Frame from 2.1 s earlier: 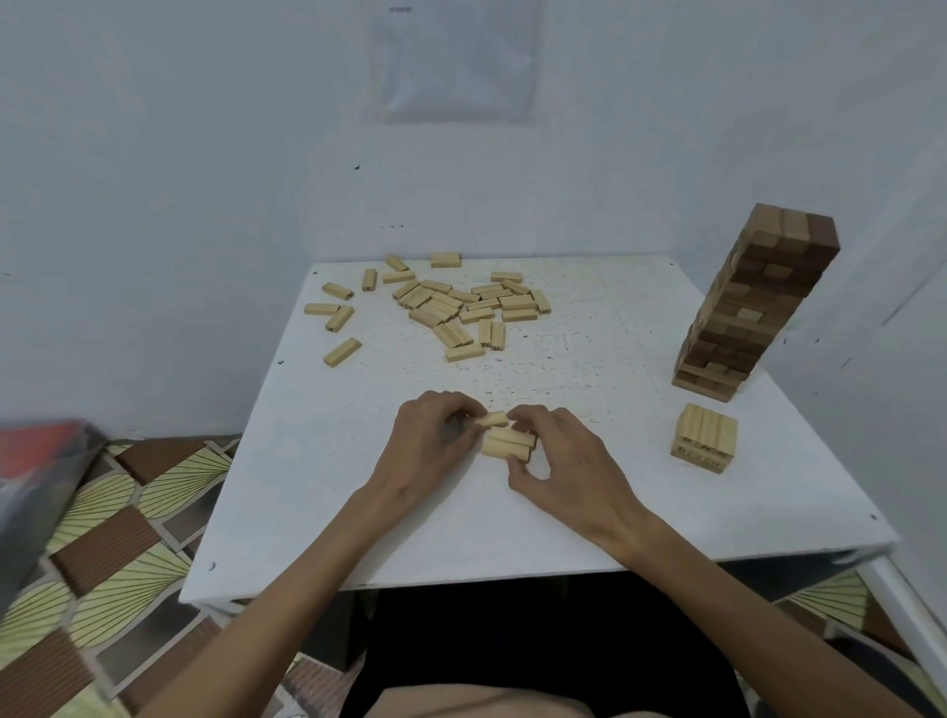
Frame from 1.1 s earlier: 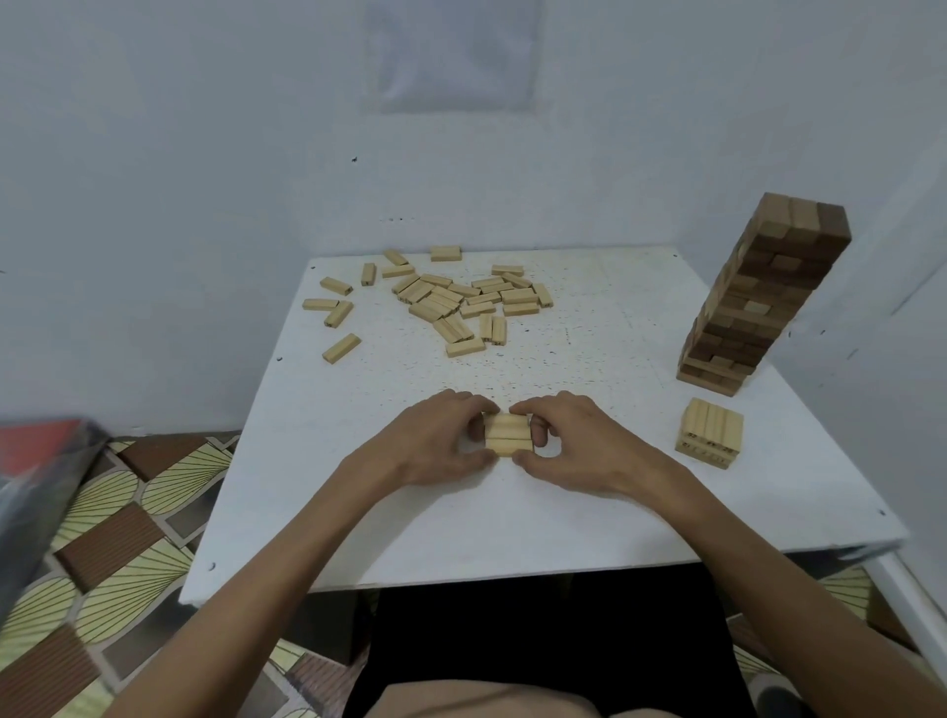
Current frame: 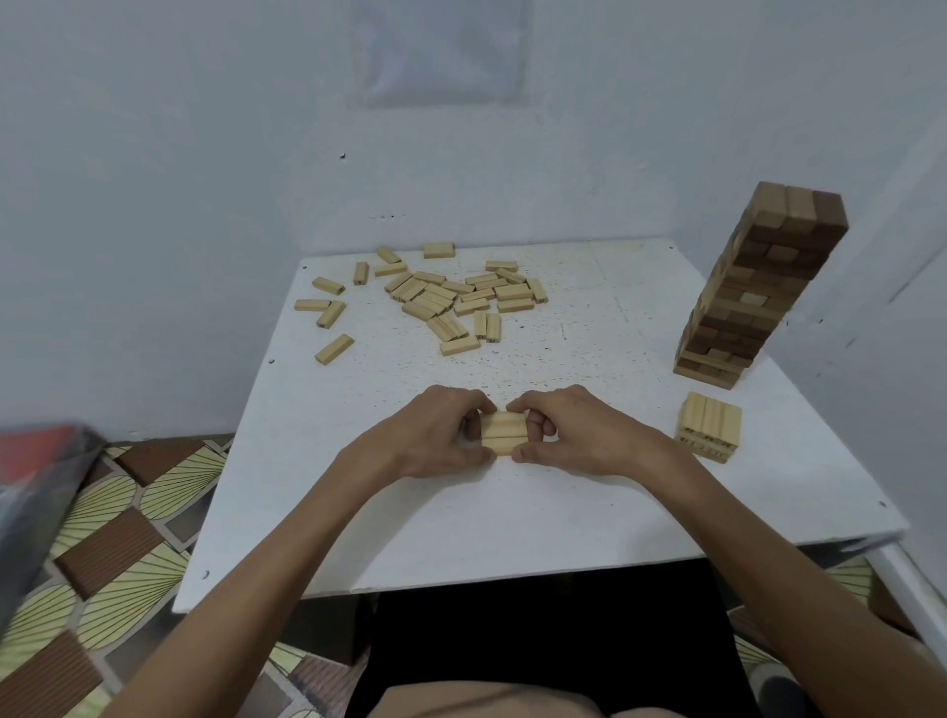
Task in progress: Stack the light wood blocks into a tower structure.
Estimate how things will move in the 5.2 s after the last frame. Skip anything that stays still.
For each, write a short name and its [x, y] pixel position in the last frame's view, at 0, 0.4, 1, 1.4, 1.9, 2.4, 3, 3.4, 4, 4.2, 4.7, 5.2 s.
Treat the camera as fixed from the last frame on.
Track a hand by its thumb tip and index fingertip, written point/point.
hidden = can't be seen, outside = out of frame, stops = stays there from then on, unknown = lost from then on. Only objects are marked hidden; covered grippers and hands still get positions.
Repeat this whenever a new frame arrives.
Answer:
row of three light wood blocks: [505, 432] [504, 432] [505, 434] [520, 426] [626, 387] [698, 400] [714, 413] stops
left hand: [491, 449]/[494, 410] [498, 455]/[496, 425] [494, 457]/[490, 437] [510, 452]/[510, 421] [610, 411]/[615, 381] [681, 415]/[685, 391] [693, 424]/[700, 399] [701, 426]/[704, 401] [701, 428]/[705, 402] [695, 426]/[702, 401] [699, 427]/[702, 403] [689, 433]/[707, 372]
right hand: [512, 450]/[505, 409] [511, 452]/[505, 410] [524, 452]/[523, 433] [539, 449]/[539, 425] [639, 416]/[642, 388] [711, 428]/[716, 401] [730, 442]/[735, 410] [733, 443]/[737, 412] [732, 444]/[737, 412] [731, 441]/[736, 410] [731, 443]/[736, 411] [726, 443]/[738, 379]

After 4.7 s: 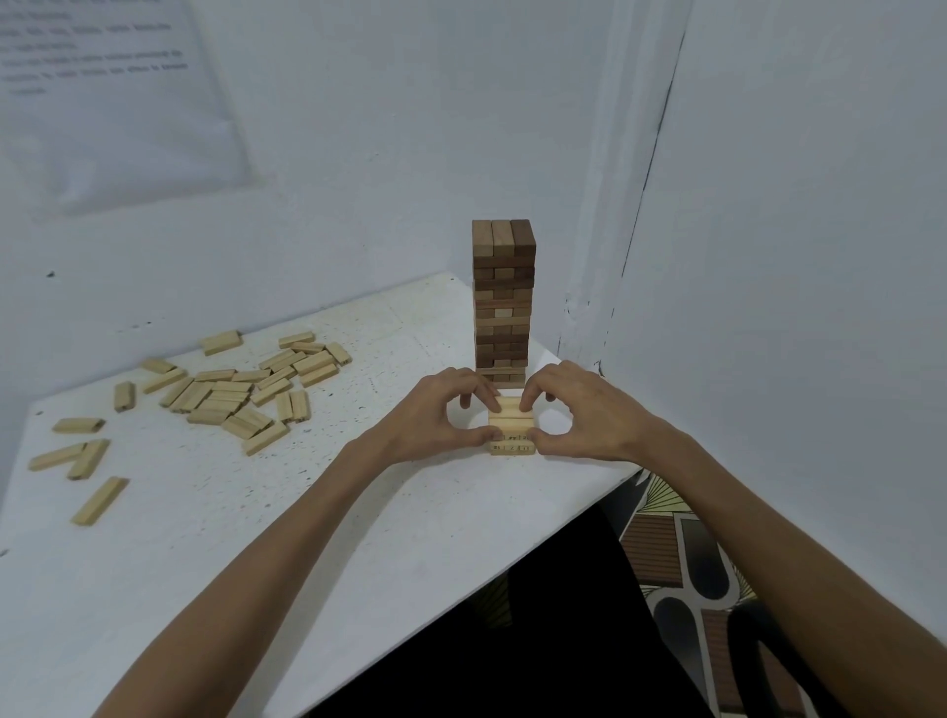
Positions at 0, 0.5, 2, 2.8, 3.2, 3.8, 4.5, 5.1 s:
light wood block: [265, 438] [265, 438] [267, 436] [248, 448] [267, 481] [300, 522] stops
pair of light wood blocks: [293, 406] [293, 406] [301, 410] [316, 408] [325, 478] [327, 522] [330, 510] [333, 515]
left hand: [500, 433]/[497, 410] [496, 440]/[493, 382] [258, 454]/[257, 441] [234, 459]/[250, 449] [246, 498]/[261, 488] [269, 542]/[295, 515] [307, 544]/[285, 483] [318, 543]/[310, 506]
right hand: [529, 436]/[525, 407] [525, 438]/[516, 380] [299, 420]/[287, 402] [310, 414]/[317, 403] [322, 495]/[317, 471] [333, 530]/[317, 488] [328, 539]/[316, 470] [332, 539]/[321, 507]

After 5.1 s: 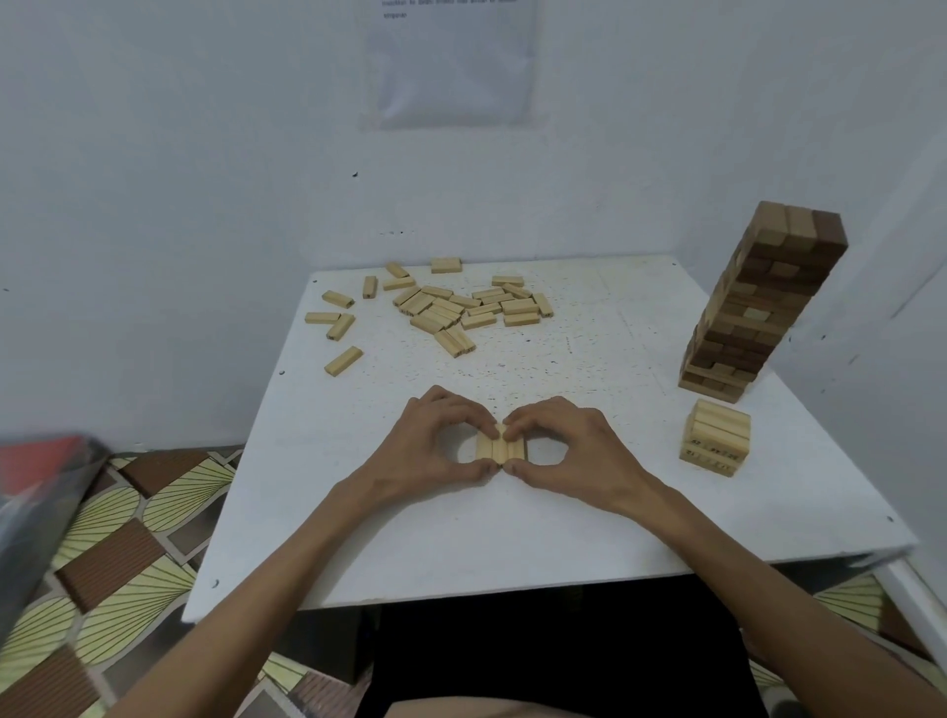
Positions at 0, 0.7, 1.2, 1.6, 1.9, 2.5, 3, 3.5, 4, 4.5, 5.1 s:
light wood block: [485, 446] [587, 399] [682, 406] [705, 414] stops
pair of light wood blocks: [509, 447] [613, 403] [711, 414] [737, 424] stops
left hand: [500, 465]/[500, 431] [593, 419]/[600, 392] [685, 428]/[702, 377] [710, 434]/[727, 381] [710, 435]/[726, 383] [705, 434]/[728, 382] [711, 432]/[722, 384] [710, 440]/[719, 380] [716, 437]/[722, 383] [707, 454]/[712, 381] [687, 453]/[703, 391]
right hand: [509, 467]/[508, 436] [611, 422]/[614, 393] [703, 437]/[713, 386] [727, 447]/[738, 399] [727, 446]/[737, 400] [729, 443]/[738, 398] [727, 442]/[736, 397] [728, 449]/[748, 386] [724, 444]/[743, 386] [722, 457]/[752, 386] [726, 472]/[756, 407]

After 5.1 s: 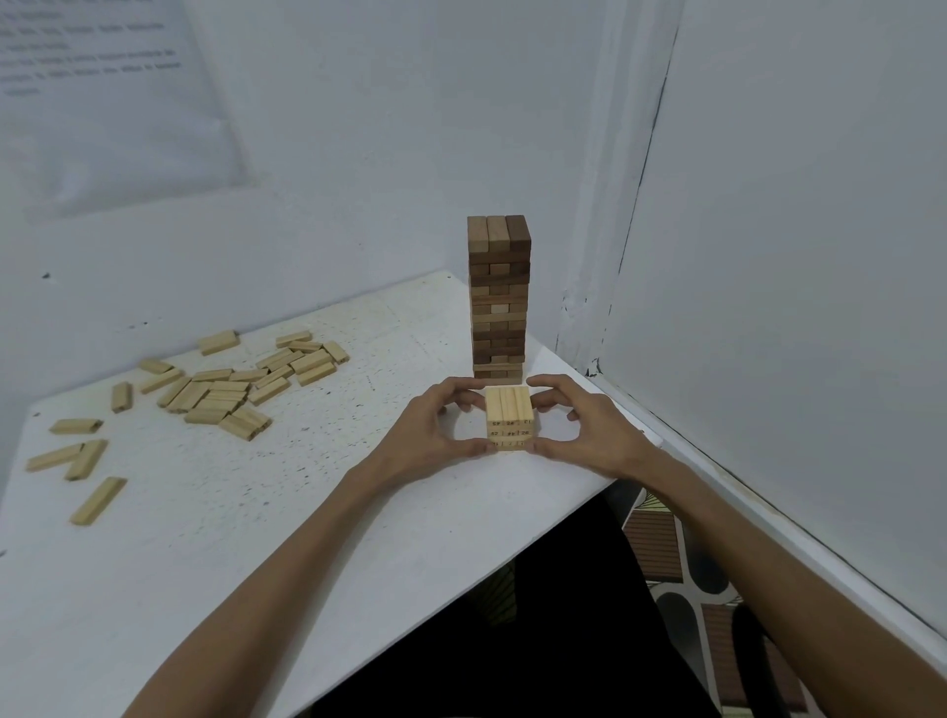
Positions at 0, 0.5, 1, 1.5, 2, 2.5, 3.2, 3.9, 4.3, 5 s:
pair of light wood blocks: [246, 422] [246, 422] [246, 422] [246, 422] [246, 422] [246, 422] [251, 423] [265, 419] [259, 436] [316, 492]
light wood block: [315, 373] [315, 373] [315, 373] [315, 373] [315, 373] [315, 373] [308, 378] [327, 398] [340, 423] [337, 507]
left hand: [492, 443]/[486, 385] [489, 443]/[487, 387] [491, 445]/[486, 390] [489, 447]/[481, 393] [409, 432]/[404, 400] [281, 461]/[267, 432] [262, 432]/[251, 419] [281, 430]/[269, 422] [262, 452]/[258, 435] [307, 512]/[308, 494]
right hand: [526, 446]/[529, 383] [526, 447]/[528, 386] [527, 449]/[529, 391] [528, 435]/[530, 379] [446, 420]/[443, 379] [339, 441]/[332, 402] [319, 393]/[308, 373] [338, 393]/[329, 388] [351, 422]/[338, 414] [356, 513]/[341, 503]

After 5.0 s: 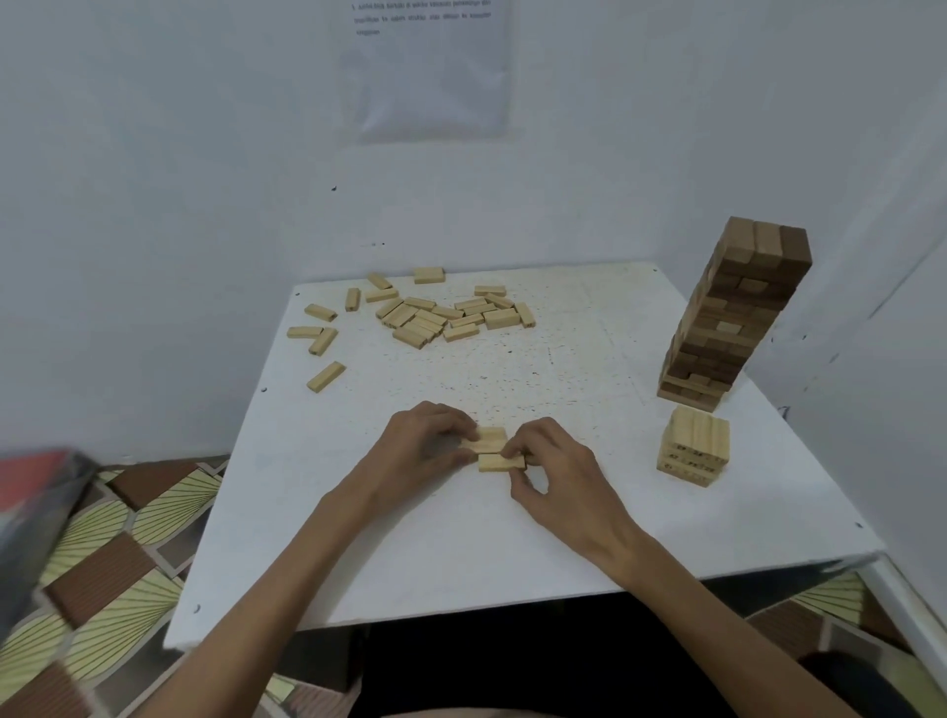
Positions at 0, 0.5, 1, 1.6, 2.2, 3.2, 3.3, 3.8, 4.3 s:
pair of light wood blocks: [485, 440] [483, 442] [492, 441] [494, 441] [494, 440] [518, 417] [536, 406] [653, 391] [716, 413]
light wood block: [502, 462] [500, 459] [494, 456] [495, 456] [495, 455] [517, 432] [535, 421] [656, 403] [719, 427]
left hand: [473, 453]/[477, 439] [484, 477]/[463, 404] [487, 461]/[483, 426] [484, 462]/[482, 428] [487, 466]/[487, 425] [510, 453]/[511, 422] [524, 441]/[528, 410] [634, 421]/[639, 392] [691, 437]/[695, 412]
right hand: [514, 473]/[505, 459] [502, 464]/[496, 407] [499, 463]/[491, 425] [502, 467]/[494, 424] [499, 469]/[496, 425] [529, 452]/[530, 422] [545, 441]/[546, 410] [654, 427]/[659, 398] [716, 451]/[721, 421]

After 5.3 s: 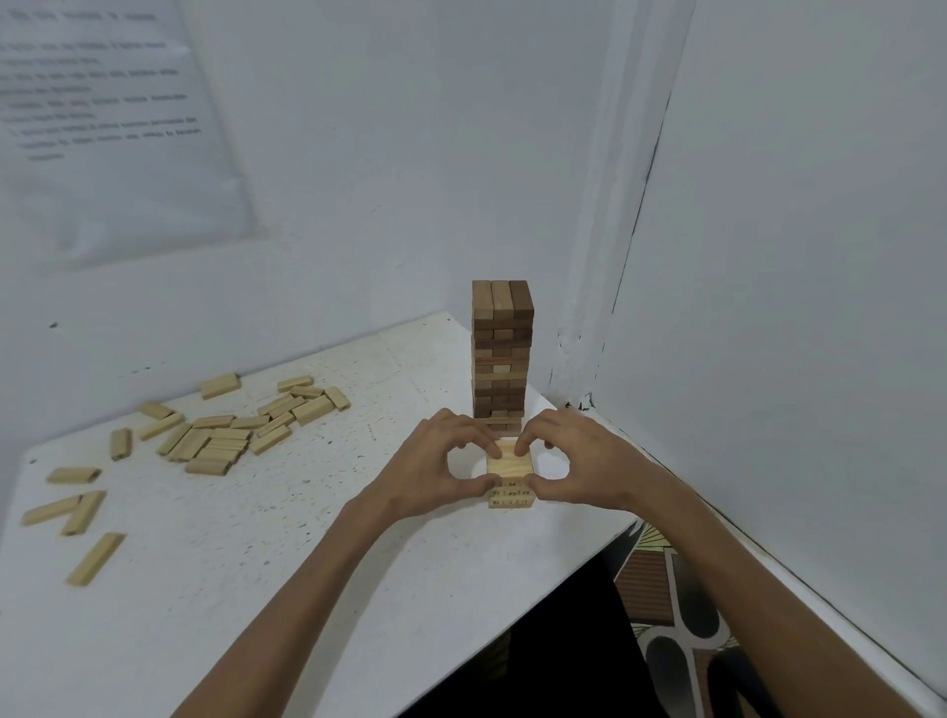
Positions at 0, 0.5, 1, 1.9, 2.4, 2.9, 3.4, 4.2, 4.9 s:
pair of light wood blocks: [271, 434] [271, 434] [271, 434] [271, 434] [271, 434] [271, 434] [271, 434] [277, 441] [285, 523]
light wood block: [337, 398] [337, 398] [337, 398] [337, 398] [337, 398] [337, 398] [337, 398] [343, 408] [352, 506]
left hand: [502, 480]/[500, 454] [503, 481]/[500, 454] [496, 481]/[494, 436] [495, 481]/[495, 437] [450, 472]/[446, 440] [334, 487]/[329, 459] [280, 473]/[277, 451] [278, 450]/[271, 443] [296, 530]/[290, 523]
right hand: [527, 479]/[522, 453] [527, 480]/[521, 451] [523, 479]/[516, 426] [524, 479]/[516, 425] [475, 469]/[467, 427] [374, 485]/[366, 449] [338, 458]/[336, 429] [352, 417]/[351, 416] [363, 516]/[353, 502]

